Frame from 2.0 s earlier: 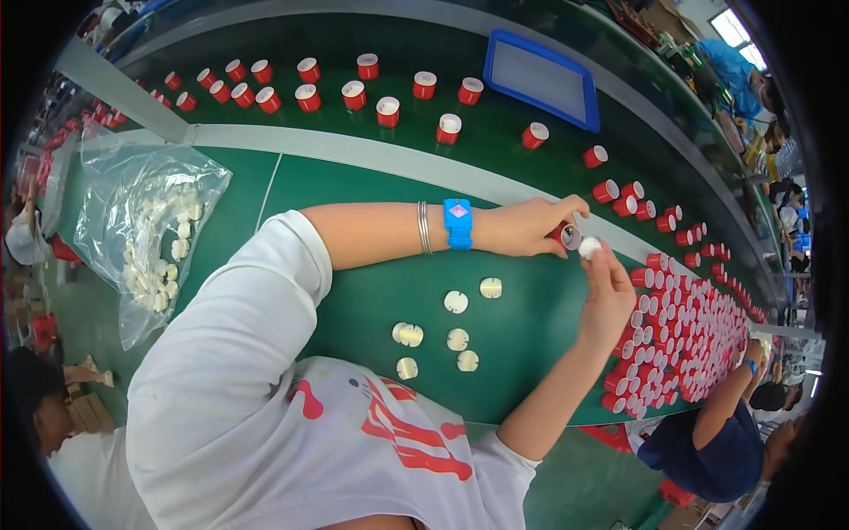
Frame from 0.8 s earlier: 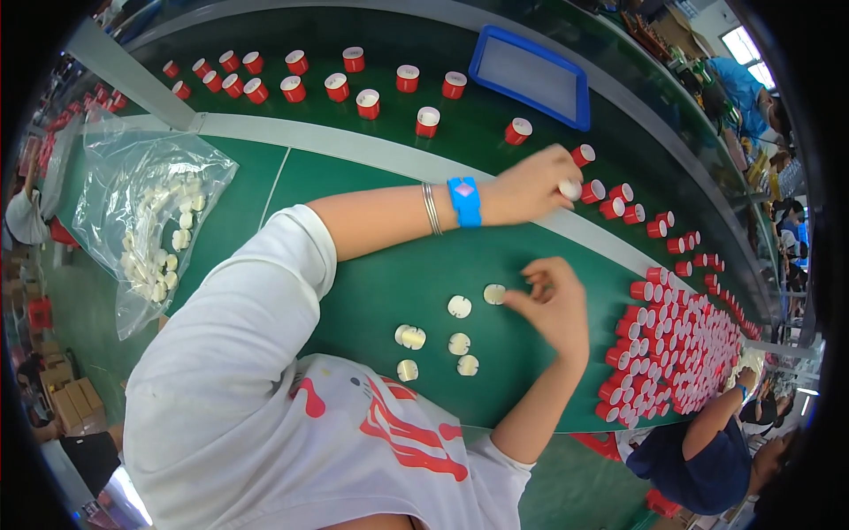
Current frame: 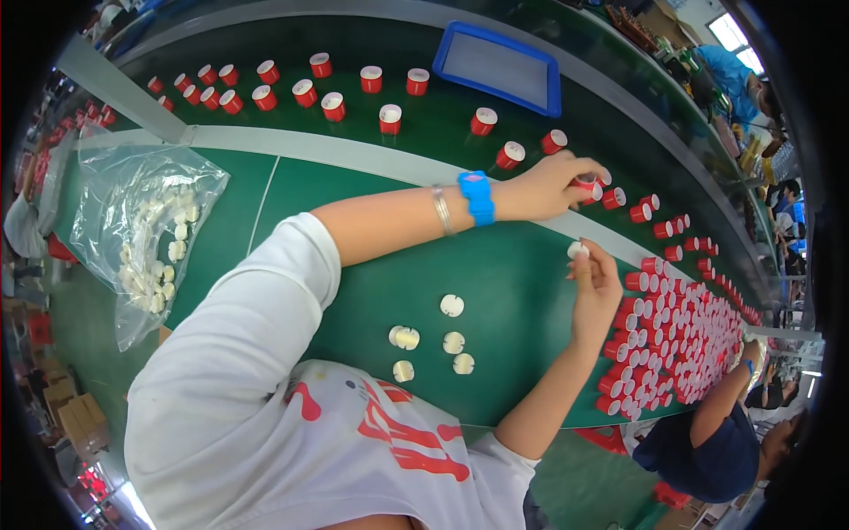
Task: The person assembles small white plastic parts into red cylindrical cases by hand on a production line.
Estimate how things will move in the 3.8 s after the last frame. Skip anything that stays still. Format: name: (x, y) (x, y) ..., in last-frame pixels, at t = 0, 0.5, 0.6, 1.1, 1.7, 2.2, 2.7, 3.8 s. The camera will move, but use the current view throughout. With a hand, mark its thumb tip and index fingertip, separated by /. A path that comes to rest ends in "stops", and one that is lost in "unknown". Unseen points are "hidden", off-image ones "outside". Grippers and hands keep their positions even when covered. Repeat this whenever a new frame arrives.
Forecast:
red cylindrical case: (568, 222) (555, 240) (556, 242) (551, 250) (528, 153) (498, 146) stops
red cylindrical case: (613, 199) (613, 199) (613, 199) (613, 199) (613, 199) (583, 182) (568, 215) (563, 252)
white plastic disc: (577, 250) (571, 245) (567, 246) (558, 253) (532, 152) (502, 142) stops
white plastic disc: (452, 305) (452, 305) (452, 305) (452, 305) (452, 305) (501, 271) (596, 254) (568, 253)
left hand: (587, 203)/(595, 182) (552, 253)/(572, 236) (553, 254)/(572, 238) (550, 260)/(571, 247) (533, 171)/(542, 151) (573, 190)/(586, 164) (565, 230)/(581, 209) (559, 261)/(573, 250)
right hand: (579, 254)/(580, 239) (583, 251)/(587, 241) (578, 249)/(583, 243) (565, 246)/(564, 250) (483, 290)/(491, 268) (499, 281)/(505, 265) (599, 259)/(600, 255) (571, 243)/(573, 251)

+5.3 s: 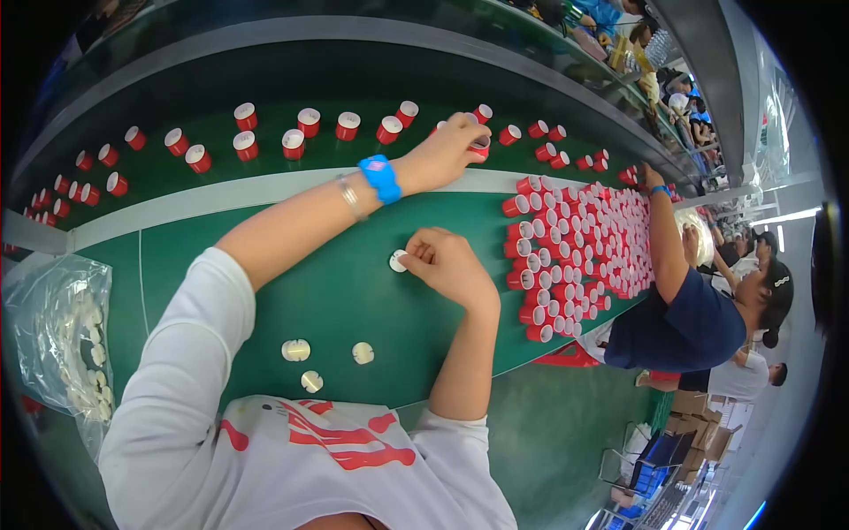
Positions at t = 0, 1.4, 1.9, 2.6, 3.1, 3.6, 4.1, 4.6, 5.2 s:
red cylindrical case: (478, 147) (364, 208) (355, 210) (259, 60) (229, 104) stops
red cylindrical case: (537, 130) (537, 130) (537, 130) (537, 130) (475, 155) (410, 186) (412, 195) (413, 199) (411, 207)
white plastic disc: (399, 261) (426, 208) (420, 207) hidden hidden hidden hidden hidden hidden
white plastic disc: (300, 350) (300, 350) (300, 350) (314, 333) (377, 240) (437, 191) (419, 193) (420, 198) (418, 207)
left hand: (478, 159)/(487, 138) (420, 216)/(436, 202) (416, 217)/(433, 201) (318, 75)/(317, 63) (423, 135)/(406, 110) (410, 198)/(417, 175) (406, 210)/(415, 190) (408, 213)/(418, 194) (404, 223)/(419, 206)
right hand: (405, 261)/(413, 256) (432, 201)/(435, 204) (428, 200)/(433, 207) (317, 351)/(306, 323) (378, 239)/(377, 227) (444, 195)/(444, 190) (419, 194)/(424, 200) (420, 194)/(424, 200) (414, 202)/(421, 205)

